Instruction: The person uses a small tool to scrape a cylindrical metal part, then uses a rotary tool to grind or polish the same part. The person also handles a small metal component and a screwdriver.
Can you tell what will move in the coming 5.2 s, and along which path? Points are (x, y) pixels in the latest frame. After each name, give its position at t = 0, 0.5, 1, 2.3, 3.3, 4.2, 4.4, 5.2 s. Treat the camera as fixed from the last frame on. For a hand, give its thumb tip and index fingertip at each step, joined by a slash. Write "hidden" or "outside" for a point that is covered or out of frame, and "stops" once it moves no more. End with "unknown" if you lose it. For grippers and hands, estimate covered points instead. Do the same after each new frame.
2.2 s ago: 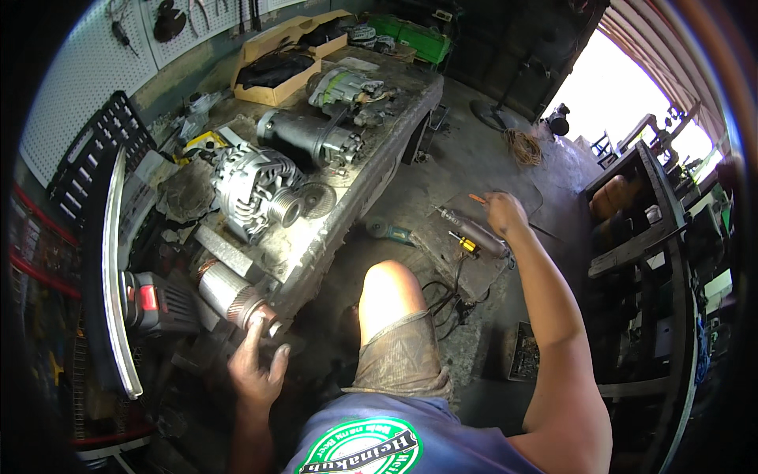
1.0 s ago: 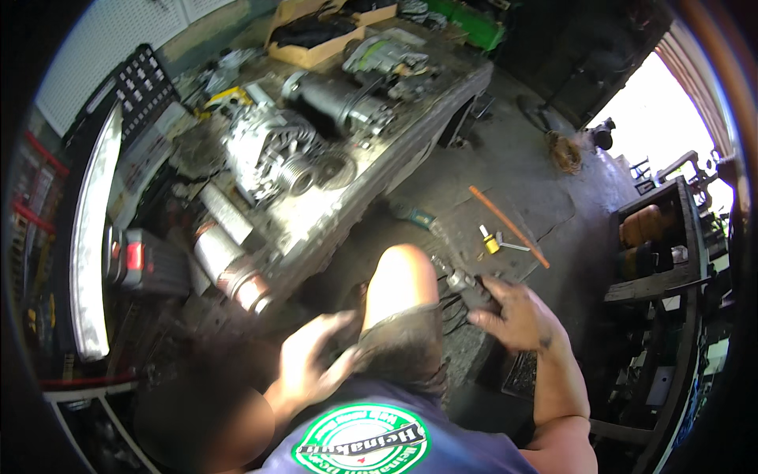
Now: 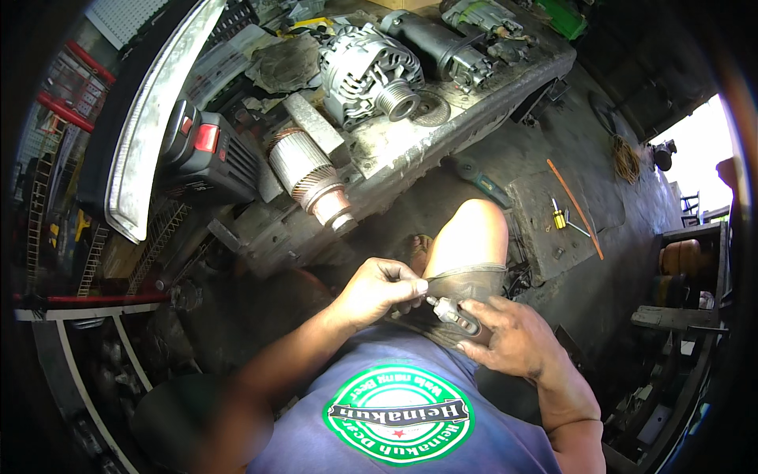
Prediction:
gray rotary tool: (471, 328) (472, 330) (478, 345) (447, 209) (407, 175) (399, 179) (404, 177) (408, 176)
left hand: (423, 287)/(417, 294) (414, 276)/(420, 292) (415, 279)/(419, 297) (421, 262)/(415, 231) (408, 197)/(424, 176) (415, 204)/(428, 182) (419, 206)/(431, 181) (415, 201)/(434, 185)
right hand: (463, 348)/(467, 305) (463, 348)/(467, 309) (468, 342)/(457, 334) (439, 208)/(407, 197) (388, 192)/(373, 183) (396, 186)/(396, 186) (399, 186)/(399, 184) (407, 180)/(401, 180)

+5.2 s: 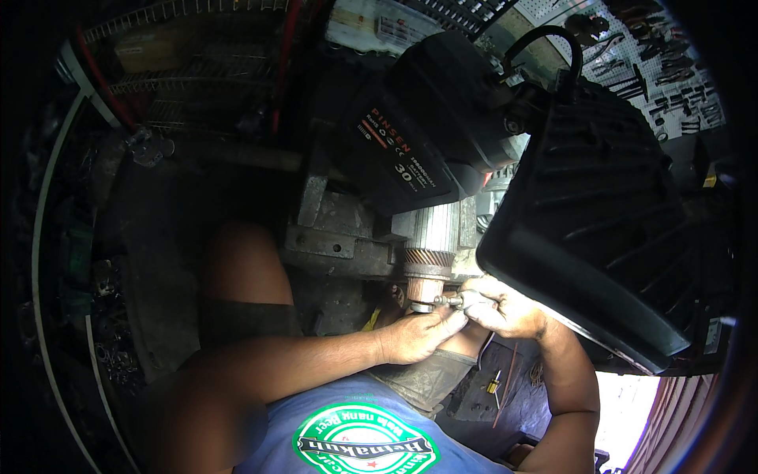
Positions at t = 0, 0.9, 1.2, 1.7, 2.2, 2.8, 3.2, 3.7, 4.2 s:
left hand: (462, 324)/(467, 314) (462, 331)/(470, 315) (462, 327)/(469, 313) (463, 323)/(467, 308) (467, 324)/(478, 303) (455, 311)/(464, 309) (456, 320)/(462, 310) (458, 316)/(459, 307) (458, 316)/(465, 305)

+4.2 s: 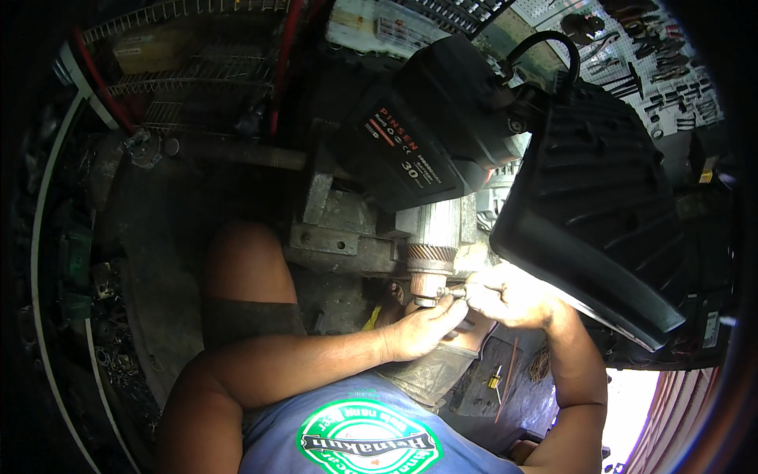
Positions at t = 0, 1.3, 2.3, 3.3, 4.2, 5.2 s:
left hand: (459, 311)/(466, 301) (462, 298)/(468, 292) (463, 297)/(470, 293) (463, 297)/(470, 294) (463, 304)/(472, 297) (463, 309)/(473, 300)

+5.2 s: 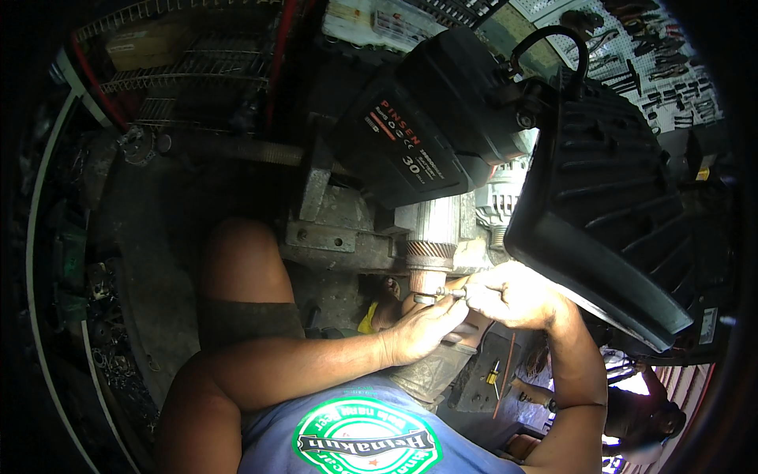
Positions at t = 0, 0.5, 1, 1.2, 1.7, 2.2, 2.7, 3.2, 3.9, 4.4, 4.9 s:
gray rotary tool: (463, 293) (463, 291) (464, 286) (463, 289) (525, 349) (464, 365) (464, 363) (494, 352) (468, 296) stops
left hand: (462, 306)/(471, 297) (461, 303)/(470, 294) (460, 297)/(467, 291) (460, 301)/(467, 292) (421, 372)/(443, 334) (383, 318)/(413, 270) (395, 322)/(414, 281) (430, 352)/(428, 320) (463, 315)/(474, 295) (464, 313)/(476, 299) (464, 310)/(473, 305)
right hand: (472, 300)/(464, 296) (473, 298)/(471, 300) (472, 295)/(464, 294) (471, 299)/(462, 297) (529, 320)/(505, 319) (484, 328)/(448, 345) (484, 329)/(444, 343) (495, 337)/(478, 336) (474, 304)/(476, 296) (477, 300)/(492, 292) (475, 299)/(492, 292)

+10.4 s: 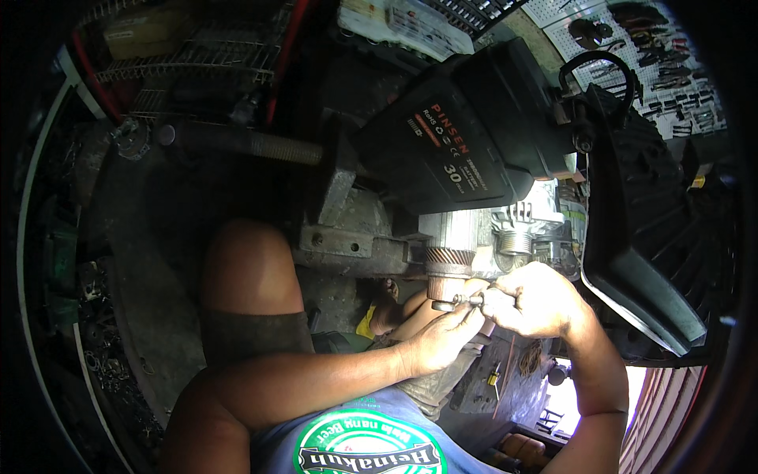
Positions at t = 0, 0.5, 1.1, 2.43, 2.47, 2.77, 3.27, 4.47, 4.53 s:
left hand: (483, 319)/(489, 304) (487, 310)/(493, 299) (480, 299)/(491, 296) (482, 306)/(493, 304) stops

